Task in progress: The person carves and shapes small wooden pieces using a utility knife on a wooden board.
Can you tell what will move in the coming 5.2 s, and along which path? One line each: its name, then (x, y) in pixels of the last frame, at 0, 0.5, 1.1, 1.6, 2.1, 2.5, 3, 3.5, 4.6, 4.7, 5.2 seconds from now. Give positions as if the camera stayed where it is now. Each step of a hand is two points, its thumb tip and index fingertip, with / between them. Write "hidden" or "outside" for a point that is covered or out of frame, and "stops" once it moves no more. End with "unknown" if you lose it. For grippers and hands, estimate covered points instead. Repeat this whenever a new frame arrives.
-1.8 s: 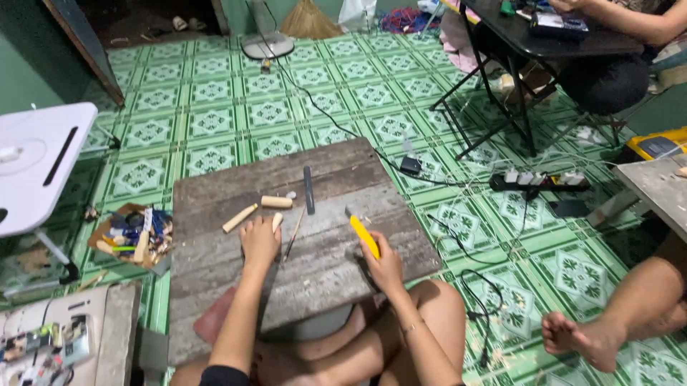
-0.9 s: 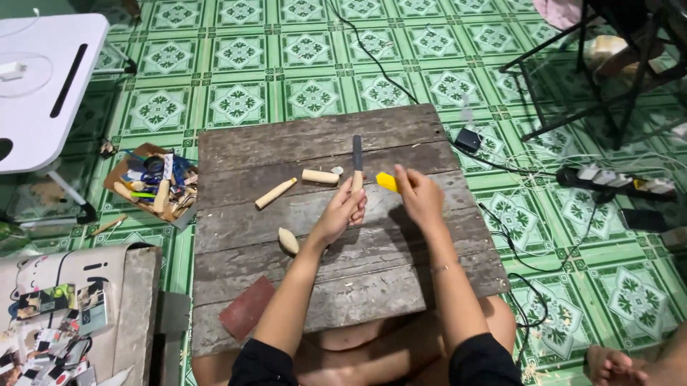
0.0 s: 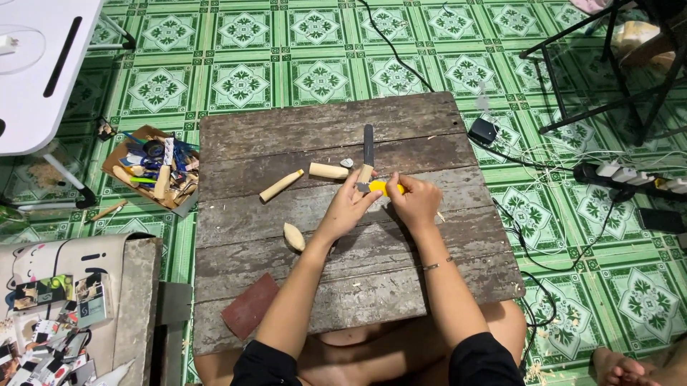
left hand: (381, 194)/(376, 174) (382, 189)/(373, 174) (390, 195)/(381, 192) (387, 192)/(370, 202) (388, 188)/(368, 201) (388, 185)/(375, 193) (384, 191)/(372, 185) (386, 196)/(378, 185) (393, 186)/(374, 198) (383, 183)/(372, 199) (381, 194)/(373, 184)

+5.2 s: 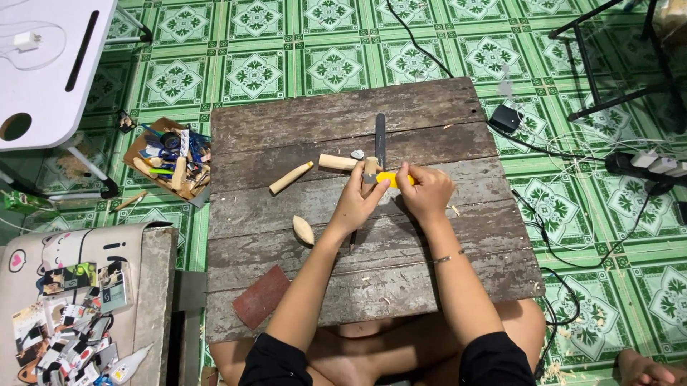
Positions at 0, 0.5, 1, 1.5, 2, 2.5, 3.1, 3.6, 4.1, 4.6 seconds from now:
left hand: (388, 181)/(381, 171) (387, 178)/(377, 169) (385, 175)/(368, 190) (385, 181)/(378, 166) (385, 179)/(378, 167) (390, 179)/(379, 170) (391, 169)/(378, 178) (388, 179)/(371, 158) (391, 175)/(378, 155) (393, 173)/(380, 157)

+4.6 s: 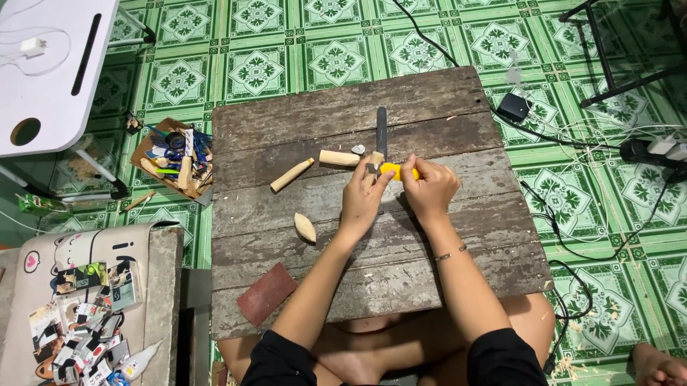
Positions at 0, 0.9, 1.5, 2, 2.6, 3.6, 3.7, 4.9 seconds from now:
left hand: (395, 170)/(382, 153) (390, 172)/(372, 153) (392, 171)/(378, 152) (393, 170)/(374, 158) (361, 167)/(377, 154) (401, 178)/(385, 147) stops

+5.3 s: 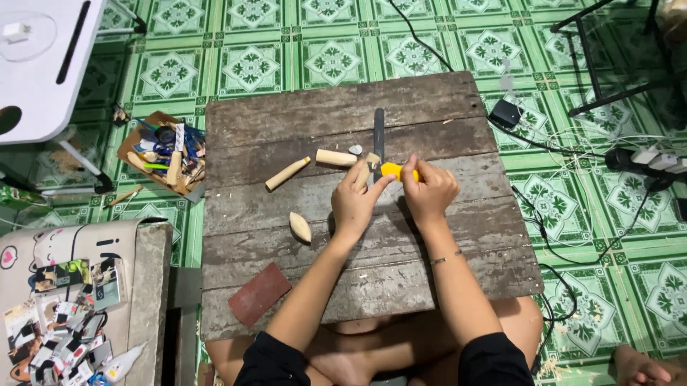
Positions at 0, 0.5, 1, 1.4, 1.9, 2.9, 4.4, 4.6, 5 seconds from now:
yellow utility knife: (396, 172) (393, 173) (401, 165) (419, 153) (422, 157) (397, 173) (397, 172) (398, 167) (396, 174)
left hand: (396, 178)/(368, 159) (392, 177)/(377, 164) (395, 173)/(379, 181) (376, 171)/(377, 154) (378, 174)/(381, 159) (399, 174)/(390, 181) (399, 178)/(382, 186) (394, 169)/(381, 186) (395, 180)/(376, 194)
right hand: (413, 158)/(415, 182) (407, 156)/(411, 183) (414, 149)/(412, 178) (437, 141)/(423, 174) (443, 138)/(410, 160) (413, 158)/(415, 182) (414, 157)/(414, 180) (416, 154)/(412, 179) (410, 159)/(413, 182)

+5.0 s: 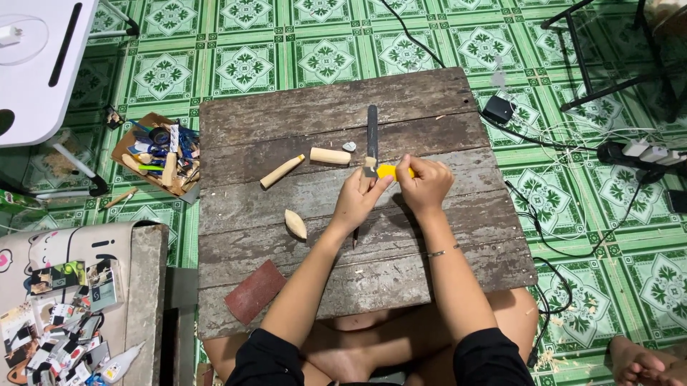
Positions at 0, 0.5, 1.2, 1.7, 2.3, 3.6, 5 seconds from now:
yellow utility knife: (392, 172) (392, 174) (405, 163) (429, 151) (410, 154) (429, 147) (415, 160)
pale wooden dowel piece: (368, 170) (368, 172) (366, 171) (378, 166) (382, 167) (394, 163) (385, 152)
left hand: (391, 177)/(372, 191) (389, 179)/(373, 192) (380, 171)/(376, 185) (382, 173)/(377, 157) (388, 177)/(378, 158) (389, 189)/(386, 166) (385, 185)/(375, 153)
right hand: (406, 156)/(409, 179) (405, 159)/(409, 180) (421, 151)/(414, 175) (443, 140)/(427, 170) (393, 161)/(393, 154) (446, 137)/(409, 137) (423, 143)/(414, 173)

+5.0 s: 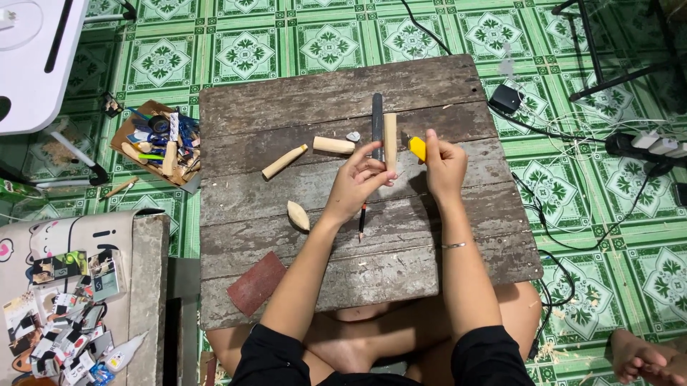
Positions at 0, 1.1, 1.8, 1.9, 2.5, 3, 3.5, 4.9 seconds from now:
yellow utility knife: (421, 150) (423, 150) (410, 166) (409, 166) (412, 165) (410, 164) (389, 173) (423, 135)
pale wooden dowel piece: (390, 142) (390, 139) (391, 138) (392, 139) (396, 137) (392, 137) (363, 150) (354, 151)
left hand: (390, 175)/(379, 143) (389, 173)/(380, 145) (383, 174)/(380, 146) (382, 174)/(380, 147) (385, 173)/(384, 146) (382, 174)/(379, 146) (353, 143)/(369, 135) (341, 142)/(350, 124)
right hand: (429, 132)/(420, 163) (434, 132)/(422, 162) (424, 145)/(429, 172) (424, 146)/(430, 172) (432, 145)/(432, 172) (427, 144)/(430, 172) (396, 152)/(404, 182) (420, 137)/(422, 127)

